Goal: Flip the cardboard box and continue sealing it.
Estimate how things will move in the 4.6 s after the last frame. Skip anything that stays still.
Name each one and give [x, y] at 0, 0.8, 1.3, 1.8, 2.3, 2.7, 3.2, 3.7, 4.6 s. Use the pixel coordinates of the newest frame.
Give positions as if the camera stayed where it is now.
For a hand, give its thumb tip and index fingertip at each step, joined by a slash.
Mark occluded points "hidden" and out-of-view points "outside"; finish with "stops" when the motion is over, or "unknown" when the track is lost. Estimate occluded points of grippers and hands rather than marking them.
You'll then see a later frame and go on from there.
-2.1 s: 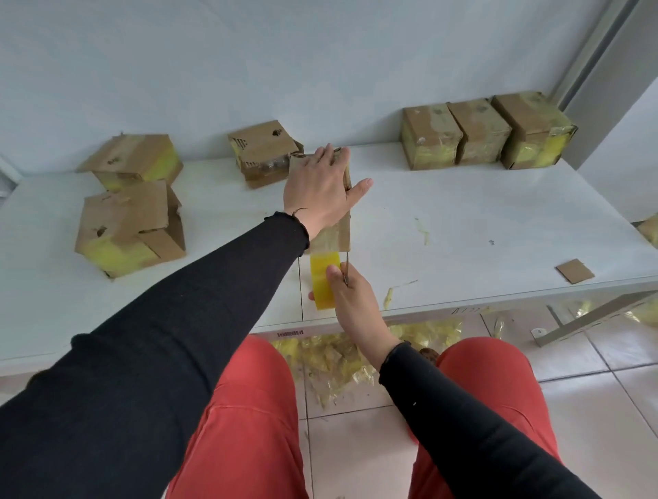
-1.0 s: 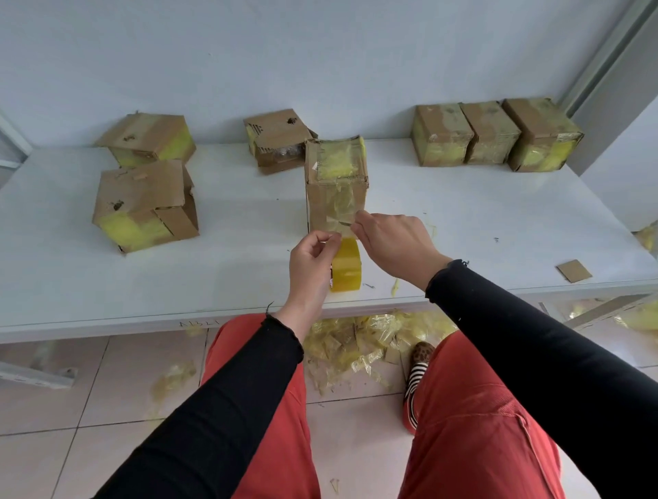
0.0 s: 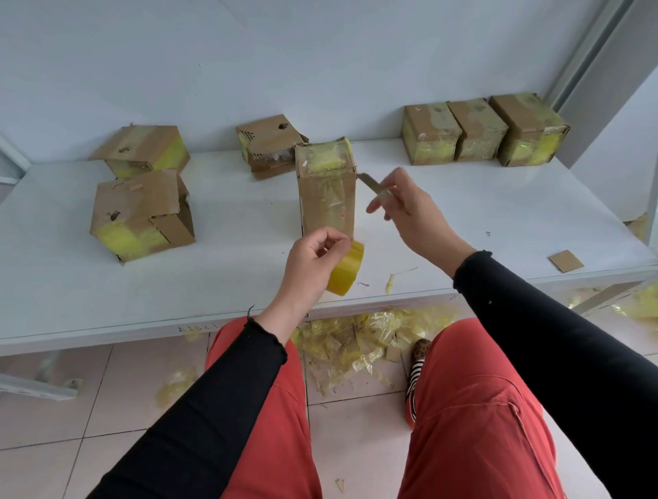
taped cardboard box: [327, 187] [327, 187] [327, 187] [329, 190] [328, 190] [332, 191] [336, 232] [345, 227] [330, 232]
yellow tape roll: [344, 268] [406, 234] [438, 242] stops
thin metal cutter blade: [376, 187] [415, 213] [442, 219] [450, 226] [458, 234] stops
left hand: [346, 241]/[350, 245] [408, 247]/[403, 220] [396, 253]/[413, 232] [324, 174]/[324, 146] [326, 203]/[323, 161] [327, 193]/[327, 161] [308, 198]/[308, 178] [317, 198]/[300, 168] [296, 217]/[294, 200]
right hand: [386, 198]/[383, 196] [429, 221]/[429, 222] [455, 212]/[443, 200] [337, 180]/[335, 155] [338, 202]/[337, 164] [354, 191]/[345, 157] [333, 205]/[319, 190] [381, 192]/[393, 172] [338, 247]/[330, 242]

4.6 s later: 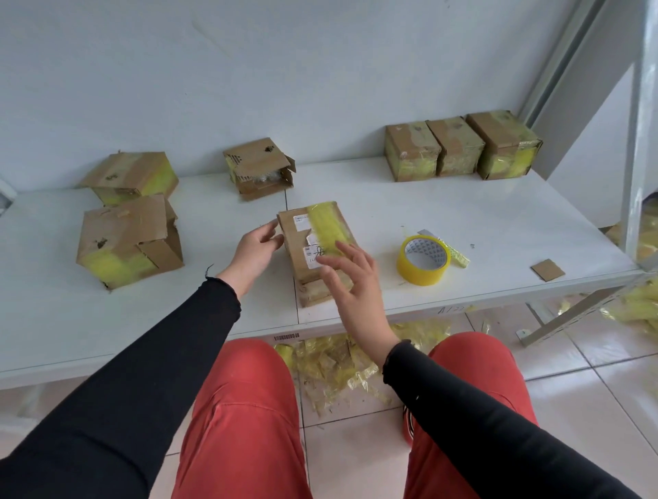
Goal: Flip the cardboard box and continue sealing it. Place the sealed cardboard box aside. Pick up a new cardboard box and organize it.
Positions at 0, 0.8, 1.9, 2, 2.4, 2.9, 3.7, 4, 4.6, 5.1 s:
taped cardboard box: [318, 251] [339, 213] [365, 157] [371, 160] [378, 154] stops
small cardboard box with black print: [259, 168] [259, 168] [259, 168] [259, 168] [259, 168] [259, 168] [265, 175] [292, 218] [324, 222] [328, 213]
left hand: [284, 237]/[281, 220] [315, 206]/[316, 191] [363, 160]/[350, 161] [361, 160]/[357, 160] [363, 161]/[359, 153] [307, 183]/[317, 176] [242, 158]/[231, 156] [270, 208]/[273, 208] [307, 218]/[306, 220] [316, 201]/[321, 197]
right hand: [324, 267]/[316, 262] [381, 230]/[378, 217] [386, 161]/[391, 158] [392, 160]/[389, 160] [406, 161]/[406, 152] [352, 177]/[345, 166] [285, 167]/[290, 164] [333, 198]/[321, 187] [347, 202]/[354, 175] [345, 201]/[355, 180]

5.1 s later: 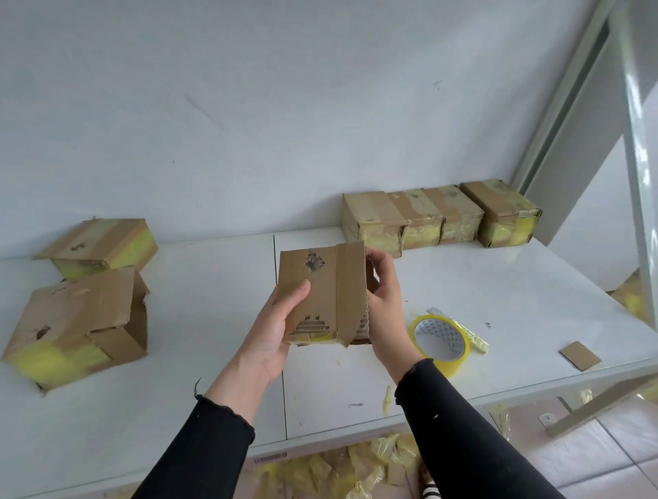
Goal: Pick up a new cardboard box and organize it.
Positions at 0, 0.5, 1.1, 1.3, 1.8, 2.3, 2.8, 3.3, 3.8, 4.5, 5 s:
small cardboard box with black print: [325, 294] [323, 293] [309, 295] [312, 295] [313, 293] [315, 281] [313, 282] [311, 280] [314, 290] [321, 326] [321, 326]
yellow tape roll: [439, 344] [439, 344] [439, 344] [439, 344] [439, 344] [439, 344] [439, 344] [439, 344] [439, 344] [439, 344] [411, 328]
thin metal cutter blade: [462, 329] [462, 329] [462, 329] [462, 329] [462, 329] [462, 329] [462, 329] [462, 329] [462, 329] [462, 329] [417, 304]
left hand: [311, 281]/[316, 274] [310, 283]/[317, 274] [289, 280]/[306, 285] [289, 280]/[309, 287] [294, 279]/[313, 286] [300, 273]/[318, 275] [291, 267]/[304, 268] [294, 266]/[289, 262] [305, 277]/[287, 264] [323, 269]/[300, 242] [447, 338]/[400, 283]
right hand: [345, 280]/[356, 256] [342, 275]/[345, 262] [350, 301]/[312, 285] [351, 298]/[314, 277] [334, 303]/[327, 310] [337, 290]/[328, 252] [375, 253]/[331, 254] [329, 279]/[357, 248] [337, 284]/[332, 269] [414, 267]/[408, 249] [417, 303]/[426, 319]

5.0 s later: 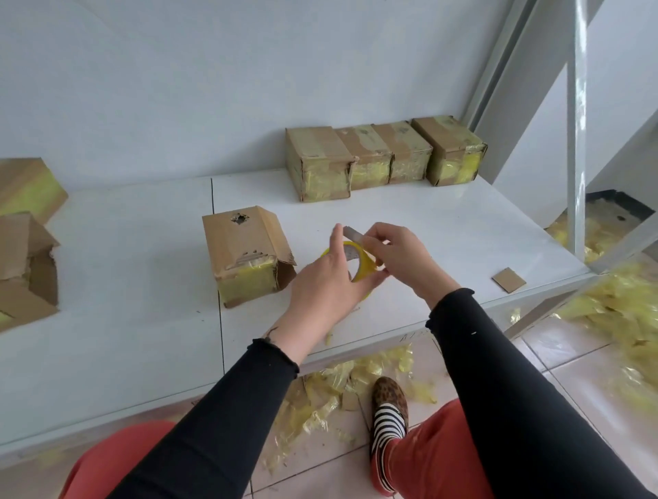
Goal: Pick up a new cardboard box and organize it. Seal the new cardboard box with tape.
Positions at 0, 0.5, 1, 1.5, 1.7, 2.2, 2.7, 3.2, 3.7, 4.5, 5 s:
yellow tape roll: [353, 262] [329, 248] [267, 235] [252, 226] [252, 239] [237, 238] [275, 298] [280, 315] [273, 313] stops
thin metal cutter blade: [357, 237] [341, 209] [323, 185] [262, 220] [264, 227] [272, 245] [284, 273] [283, 272] [282, 271] [285, 274] [288, 276]
left hand: [386, 268]/[341, 218] [344, 224]/[331, 212] [268, 215]/[277, 201] [243, 203]/[239, 196] [241, 202]/[240, 206] [217, 198]/[210, 203] [235, 194]/[232, 194] [235, 178]/[230, 176] [239, 199]/[233, 198] [255, 194]/[243, 217] [254, 203]/[240, 189]
right hand: [358, 237]/[368, 253] [343, 212]/[337, 212] [341, 201]/[329, 198] [284, 223]/[288, 246] [267, 224]/[273, 248] [279, 229]/[267, 248] [280, 262]/[288, 293] [279, 275]/[268, 253] [274, 277]/[261, 272] [272, 278]/[264, 286] [270, 275]/[265, 286]

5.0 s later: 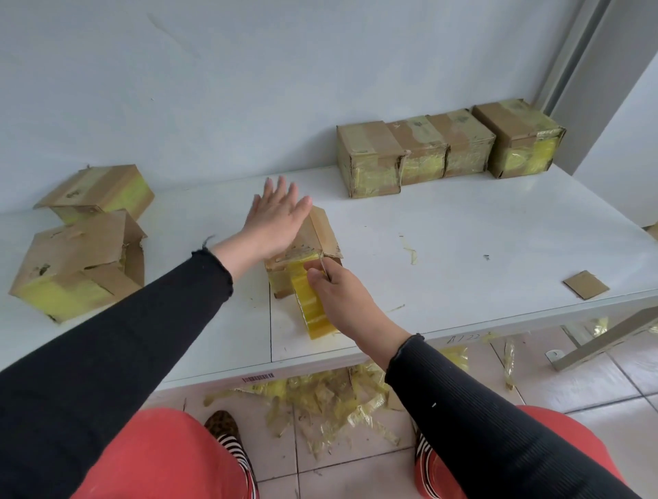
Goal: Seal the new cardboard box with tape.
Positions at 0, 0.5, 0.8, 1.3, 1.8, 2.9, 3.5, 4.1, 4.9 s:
small cardboard box with black print: [301, 248] [301, 248] [301, 248] [301, 248] [301, 248] [281, 223] [282, 221] [277, 222] [284, 235]
yellow tape roll: [314, 300] [297, 272] [301, 299] [302, 298] [305, 300] [297, 300] [251, 292] [263, 272] [305, 248]
thin metal cutter blade: [325, 269] [314, 272] [321, 299] [345, 270] [312, 236] [313, 229] [303, 226] [313, 237] [351, 256]
left hand: [302, 199]/[291, 186] [333, 222]/[308, 184] [336, 228]/[310, 184] [292, 255]/[286, 270] [296, 264]/[307, 268] [298, 263]/[290, 271] [265, 255]/[264, 258] [253, 228]/[247, 235] [273, 208]/[283, 204]
right hand: [314, 268]/[309, 278] [302, 278]/[300, 284] [304, 276]/[299, 291] [325, 250]/[327, 266] [318, 236]/[326, 250] [308, 233]/[305, 220] [299, 236]/[308, 225] [314, 243]/[313, 238] [317, 250]/[325, 269]

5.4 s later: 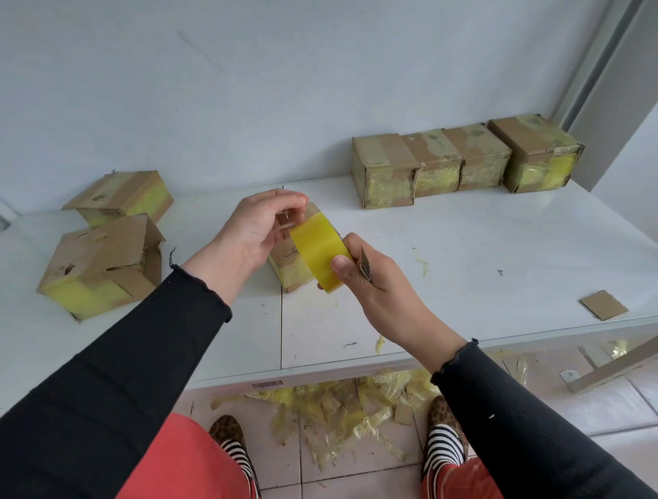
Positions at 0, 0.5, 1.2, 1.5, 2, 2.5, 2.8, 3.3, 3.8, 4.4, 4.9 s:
small cardboard box with black print: [294, 247] [294, 247] [294, 247] [294, 247] [294, 247] [294, 247] [294, 247] [303, 241] [294, 237] [298, 241] [302, 234]
yellow tape roll: [322, 252] [335, 287] [329, 288] [323, 287] [319, 283] [320, 285] [317, 281] [328, 305] [327, 247] [308, 209] [320, 286]
thin metal cutter blade: [364, 264] [362, 256] [342, 263] [334, 264] [329, 260] [336, 269] [338, 279] [350, 297] [371, 257] [347, 222] [338, 267]
left hand: [305, 206]/[306, 203] [281, 174]/[279, 171] [282, 206]/[280, 203] [282, 210]/[282, 214] [265, 229]/[270, 226] [318, 218]/[289, 204] [341, 222]/[288, 193] [333, 222]/[298, 208] [288, 230]/[293, 233] [277, 214]/[301, 207] [304, 204]/[295, 189]
right hand: [333, 251]/[346, 274] [343, 258]/[347, 277] [334, 257]/[327, 243] [328, 262]/[324, 250] [323, 261]/[318, 252] [322, 262]/[320, 247] [321, 276]/[325, 290] [326, 274]/[333, 296] [348, 228]/[333, 246] [326, 217]/[318, 236] [329, 261]/[333, 284]

